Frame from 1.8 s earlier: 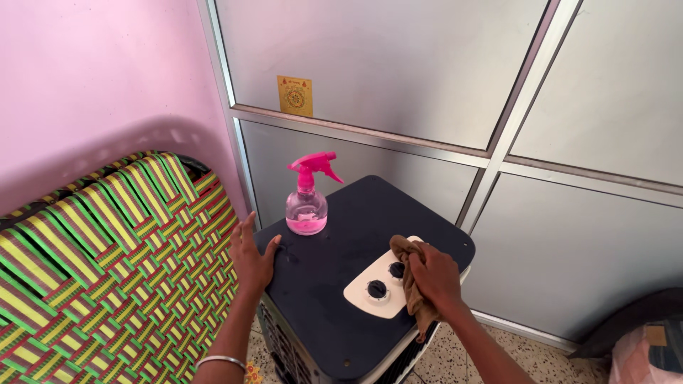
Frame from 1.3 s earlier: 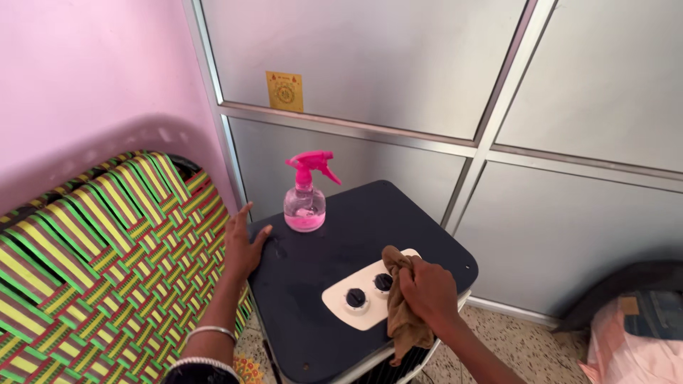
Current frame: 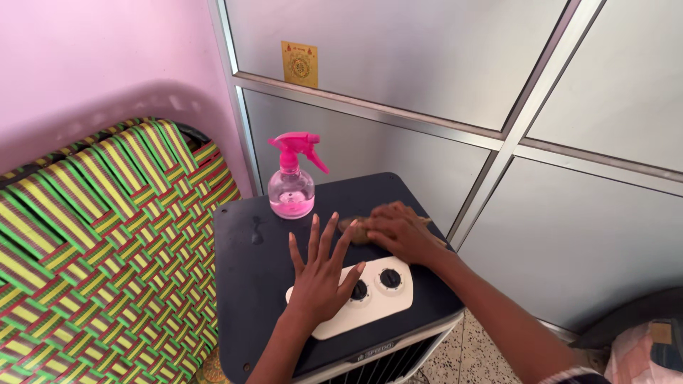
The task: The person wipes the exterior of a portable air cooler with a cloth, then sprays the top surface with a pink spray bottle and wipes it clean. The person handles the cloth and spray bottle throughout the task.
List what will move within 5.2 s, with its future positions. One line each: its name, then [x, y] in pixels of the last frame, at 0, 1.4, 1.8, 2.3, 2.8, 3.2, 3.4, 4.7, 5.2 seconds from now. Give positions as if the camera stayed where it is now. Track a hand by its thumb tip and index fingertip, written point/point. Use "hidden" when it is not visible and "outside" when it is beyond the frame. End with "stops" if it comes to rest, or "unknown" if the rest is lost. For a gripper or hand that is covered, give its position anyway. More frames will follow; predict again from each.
brown cloth: [361, 229] [337, 194] [383, 198] [410, 219] [421, 267] [390, 225] [382, 211] [432, 291] [418, 332]
left hand: [361, 265]/[351, 224] [385, 279]/[365, 223] [375, 272]/[362, 226] [372, 272]/[361, 225] [374, 271]/[364, 226] [375, 275]/[366, 231] [374, 273]/[363, 228] [375, 261]/[364, 220] [391, 267]/[383, 233]
right hand: [373, 237]/[362, 224] [345, 200]/[336, 193] [381, 186]/[383, 179] [407, 219]/[410, 209] [429, 286]/[419, 268] [396, 231]/[387, 213] [375, 202]/[363, 189] [418, 281]/[400, 274] [415, 336]/[397, 333]

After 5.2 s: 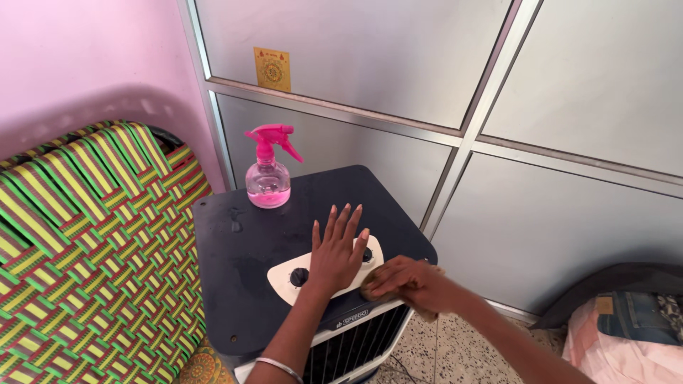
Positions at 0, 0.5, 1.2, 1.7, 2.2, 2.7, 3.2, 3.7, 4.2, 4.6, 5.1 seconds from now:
brown cloth: [393, 291] [416, 265] [391, 231] [399, 255] [383, 208] [394, 216] [420, 258] [398, 253] [385, 246] [347, 217] [300, 230]
left hand: [366, 236]/[357, 208] [367, 241]/[360, 212] [371, 246]/[347, 207] [375, 251]/[345, 207] [375, 246]/[347, 211] [374, 245]/[346, 212] [370, 244]/[345, 213] [361, 255]/[357, 220] [268, 277]/[256, 241] [272, 270]/[255, 235] [256, 239]/[245, 210]
right hand: [390, 295]/[374, 294] [407, 264]/[391, 259] [376, 222]/[358, 216] [379, 243]/[360, 238] [372, 188]/[358, 180] [390, 190]/[389, 194] [423, 228]/[420, 226] [404, 257]/[398, 246] [378, 241]/[368, 230] [346, 222]/[335, 210] [294, 237]/[271, 228]

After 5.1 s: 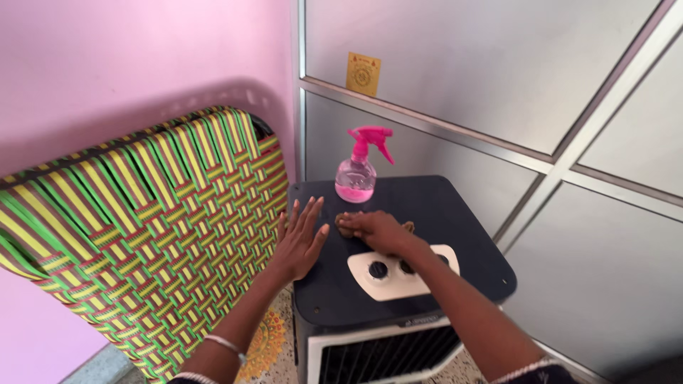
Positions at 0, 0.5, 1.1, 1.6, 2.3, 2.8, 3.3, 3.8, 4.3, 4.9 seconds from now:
brown cloth: [363, 229] [326, 240] [330, 212] [317, 239] [424, 223] [430, 216] [456, 232] [519, 180] [379, 203] [396, 229]
pink spray bottle: [357, 169] [357, 169] [357, 169] [357, 169] [350, 175] [375, 180] [421, 193] [425, 199] stops
left hand: [324, 230]/[318, 202] [303, 194]/[301, 179] [291, 196]/[296, 189] [317, 196]/[300, 185] [370, 218]/[341, 174] [384, 224]/[359, 185] [435, 240]/[404, 195] [393, 215]/[369, 170] [325, 193]/[313, 176] [313, 189]/[309, 180]
right hand: [356, 234]/[337, 222] [331, 247]/[309, 234] [320, 207]/[305, 195] [338, 255]/[314, 247] [425, 227]/[419, 216] [428, 211]/[424, 203] [453, 206]/[452, 199] [535, 157]/[537, 147] [384, 166]/[385, 156] [380, 203]/[381, 190]

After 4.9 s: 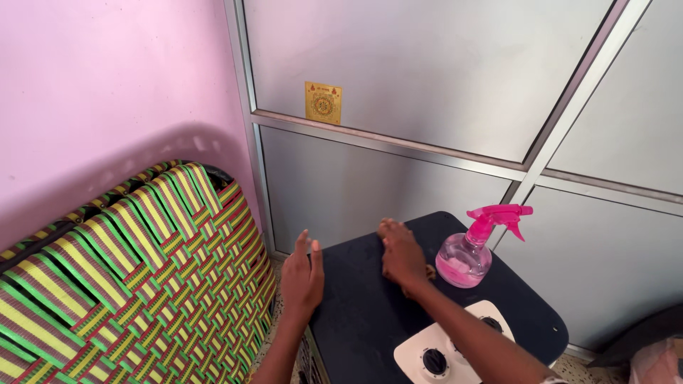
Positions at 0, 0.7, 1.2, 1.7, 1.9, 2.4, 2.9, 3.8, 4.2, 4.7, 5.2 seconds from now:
brown cloth: [411, 267] [387, 265] [396, 265] [344, 296] [361, 312] [355, 331] [352, 283] [431, 255] [441, 266] [453, 290] [427, 261]
left hand: [316, 244]/[305, 231] [309, 242]/[298, 228] [306, 244]/[295, 230] [294, 242]/[287, 228] [295, 242]/[291, 229] [290, 243]/[288, 229] [295, 243]/[290, 231] [314, 255]/[299, 237] stops
right hand: [387, 241]/[383, 224] [368, 254]/[352, 240] [370, 242]/[364, 227] [318, 277]/[304, 267] [332, 299]/[315, 287] [366, 347]/[353, 342] [318, 265]/[315, 259] [406, 233]/[410, 221] [418, 259]/[430, 239] [432, 263]/[441, 253] [414, 230]/[419, 218]

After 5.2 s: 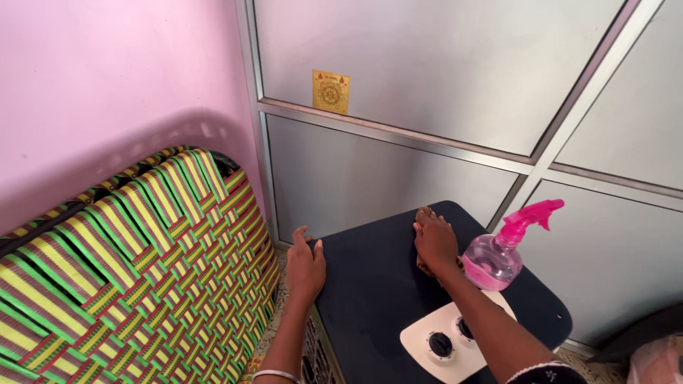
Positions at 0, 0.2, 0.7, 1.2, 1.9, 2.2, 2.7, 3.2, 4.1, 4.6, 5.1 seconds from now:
brown cloth: [429, 256] [426, 256] [361, 279] [430, 255] [362, 301] [392, 269] [431, 248] [350, 278] [365, 267] [369, 293] [436, 247]
left hand: [319, 242]/[304, 227] [309, 235]/[301, 229] [303, 230]/[306, 233] [299, 230]/[306, 242] [295, 230]/[306, 233] [294, 230]/[306, 237] [293, 232]/[295, 228] [298, 232]/[287, 222] [294, 232]/[291, 224] [309, 231]/[314, 226] [332, 236]/[331, 232]
right hand: [417, 225]/[422, 212] [392, 228]/[394, 211] [330, 252]/[324, 238] [406, 229]/[401, 216] [345, 304]/[322, 290] [367, 254]/[350, 239] [412, 226]/[404, 215] [312, 250]/[304, 236] [333, 254]/[316, 240] [354, 295]/[334, 284] [419, 226]/[415, 213]

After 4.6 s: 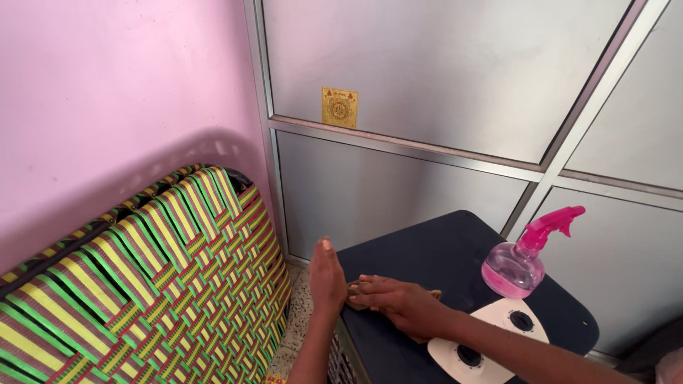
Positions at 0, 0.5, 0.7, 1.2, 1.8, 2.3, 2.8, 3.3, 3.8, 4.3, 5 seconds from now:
brown cloth: [390, 304] [449, 254] [444, 263] [394, 276] [442, 267] [401, 312] [387, 294] [424, 325] [426, 339] [429, 380] [421, 381]
left hand: [325, 245]/[328, 240] [346, 249]/[344, 244] [344, 254]/[342, 237] [344, 247]/[334, 233] [341, 247]/[333, 237] [342, 248]/[333, 239] [330, 248]/[328, 242] [350, 271]/[339, 255] [366, 296]/[346, 275] [349, 297]/[330, 275] [355, 302]/[336, 275]
right hand: [375, 307]/[354, 297] [431, 233]/[425, 221] [424, 242]/[418, 226] [376, 268]/[364, 254] [422, 244]/[415, 228] [371, 302]/[351, 281] [366, 279]/[346, 265] [381, 314]/[361, 294] [374, 314]/[363, 295] outside/[382, 367] outside/[384, 375]

